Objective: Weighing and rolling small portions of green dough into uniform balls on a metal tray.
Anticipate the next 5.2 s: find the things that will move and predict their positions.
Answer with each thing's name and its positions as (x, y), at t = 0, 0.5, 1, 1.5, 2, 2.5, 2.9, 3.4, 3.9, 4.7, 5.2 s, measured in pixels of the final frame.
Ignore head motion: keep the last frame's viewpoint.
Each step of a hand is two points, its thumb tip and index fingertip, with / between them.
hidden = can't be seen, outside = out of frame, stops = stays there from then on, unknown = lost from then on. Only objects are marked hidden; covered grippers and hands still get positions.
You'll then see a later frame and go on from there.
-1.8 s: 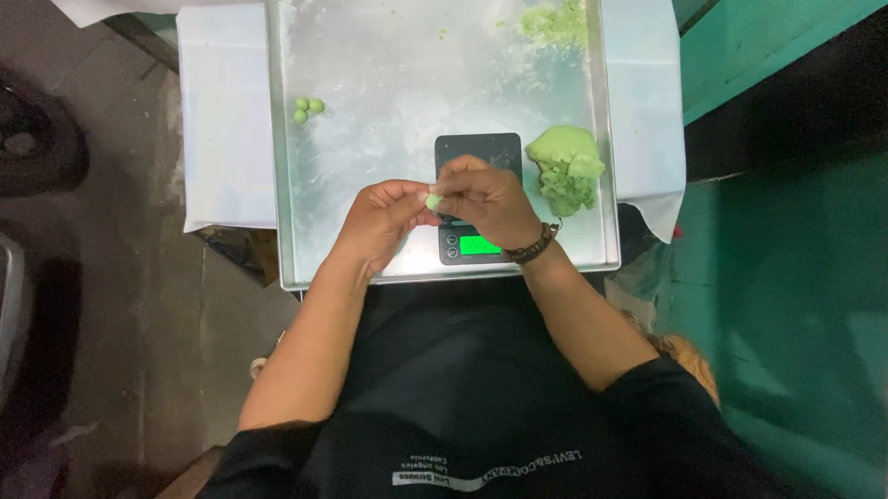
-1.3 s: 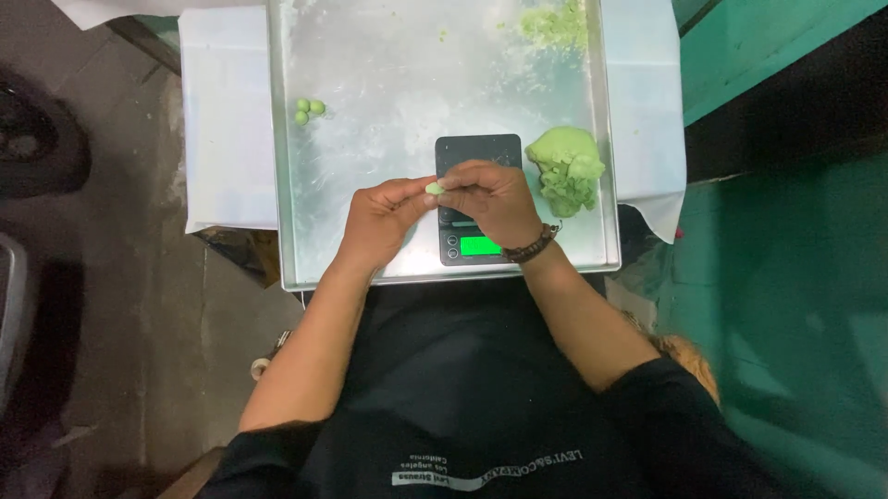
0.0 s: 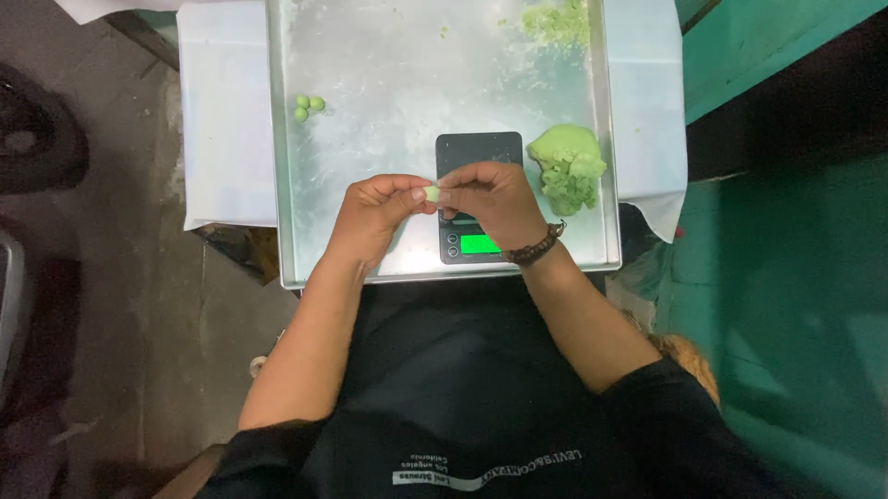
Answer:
left hand: (428, 192)/(430, 182) (427, 186)/(430, 181) (441, 206)/(442, 191) (431, 206)/(430, 193) (431, 201)/(429, 183) (429, 198)/(430, 189) (429, 195)/(427, 188) (427, 194)/(435, 194) (413, 169)/(426, 165) (486, 244)/(481, 130) (577, 265)/(518, 121)
right hand: (439, 196)/(441, 182) (444, 192)/(447, 175) (439, 199)/(440, 181) (435, 202)/(434, 184) (434, 197)/(437, 179) (439, 202)/(439, 185) (444, 206)/(443, 188) (435, 211)/(435, 188) (431, 205)/(436, 187) (524, 121)/(443, 95) (554, 136)/(469, 79)

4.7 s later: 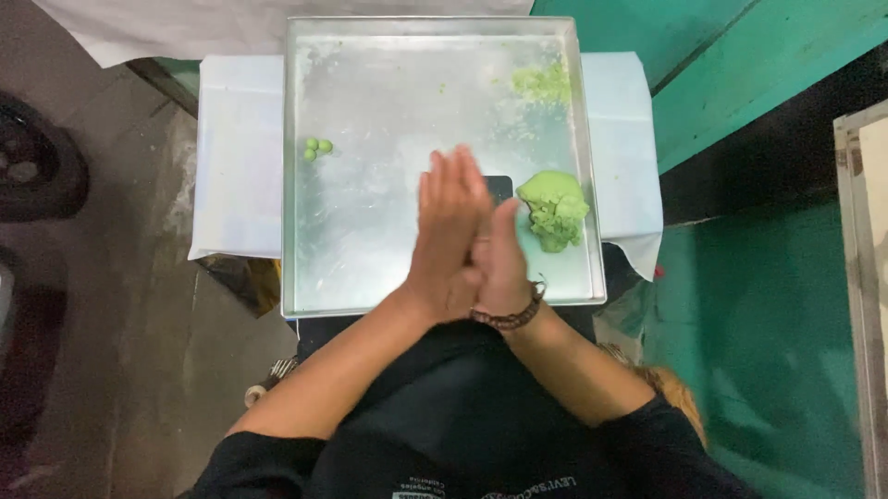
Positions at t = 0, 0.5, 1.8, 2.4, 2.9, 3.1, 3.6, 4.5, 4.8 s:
left hand: (487, 265)/(482, 167) (568, 287)/(515, 160) (444, 225)/(433, 178) (492, 272)/(480, 200) (491, 271)/(483, 169) (505, 307)/(508, 197) (486, 276)/(487, 183) (495, 278)/(487, 177) (487, 280)/(483, 180)
right hand: (521, 161)/(448, 137) (546, 174)/(472, 125) (508, 186)/(433, 157) (514, 172)/(433, 150) (500, 210)/(434, 178) (488, 197)/(427, 167) (485, 190)/(425, 164) (509, 174)/(433, 151) (513, 170)/(435, 148)

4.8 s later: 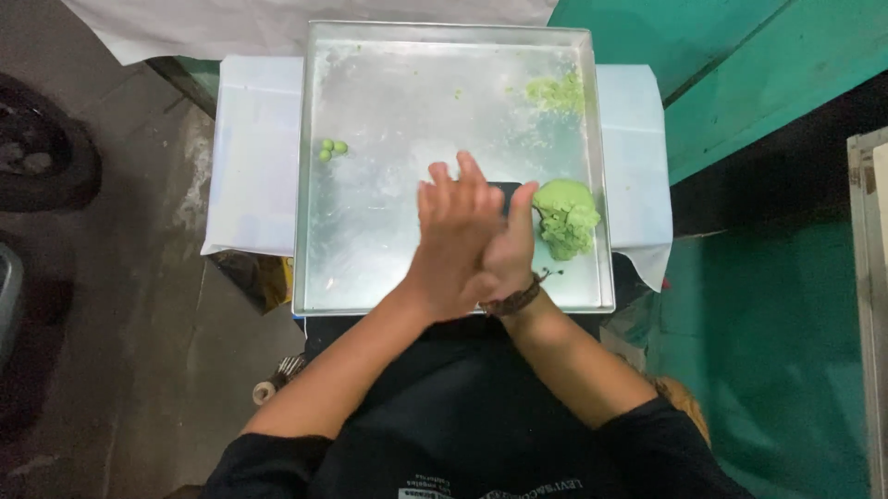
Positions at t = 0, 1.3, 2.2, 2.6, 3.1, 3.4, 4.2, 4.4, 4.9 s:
left hand: (501, 289)/(499, 190) (509, 270)/(501, 187) (509, 296)/(503, 201) (510, 287)/(504, 188) (509, 294)/(508, 192) (520, 307)/(522, 205) (509, 293)/(511, 198) (499, 281)/(494, 195) (492, 265)/(474, 204)
right hand: (528, 181)/(452, 157) (522, 169)/(446, 162) (511, 181)/(437, 163) (512, 175)/(434, 159) (495, 188)/(423, 172) (500, 181)/(434, 167) (515, 181)/(439, 164) (523, 184)/(449, 171) (513, 189)/(438, 168)

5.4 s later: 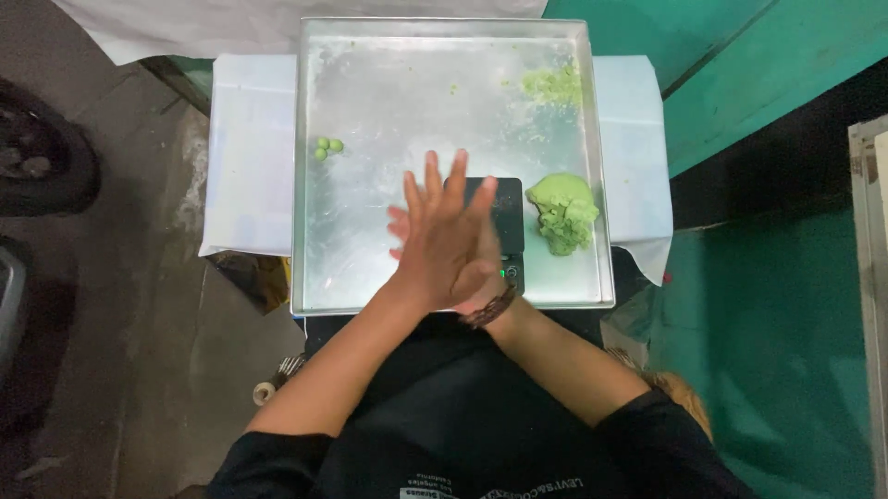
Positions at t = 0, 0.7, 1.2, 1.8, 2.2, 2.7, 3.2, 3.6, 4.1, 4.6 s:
left hand: (480, 235)/(435, 199) (513, 287)/(507, 190) (495, 277)/(488, 187) (513, 295)/(511, 201) (515, 288)/(508, 193) (495, 272)/(488, 184) (494, 276)/(482, 186) (499, 277)/(483, 186) (509, 289)/(504, 193) (493, 267)/(483, 182)
right hand: (517, 187)/(438, 164) (508, 185)/(427, 165) (517, 183)/(437, 161) (515, 184)/(436, 165) (502, 193)/(424, 171) (494, 191)/(427, 173) (519, 176)/(433, 158) (519, 180)/(437, 160) (498, 180)/(420, 174) (502, 195)/(428, 172)

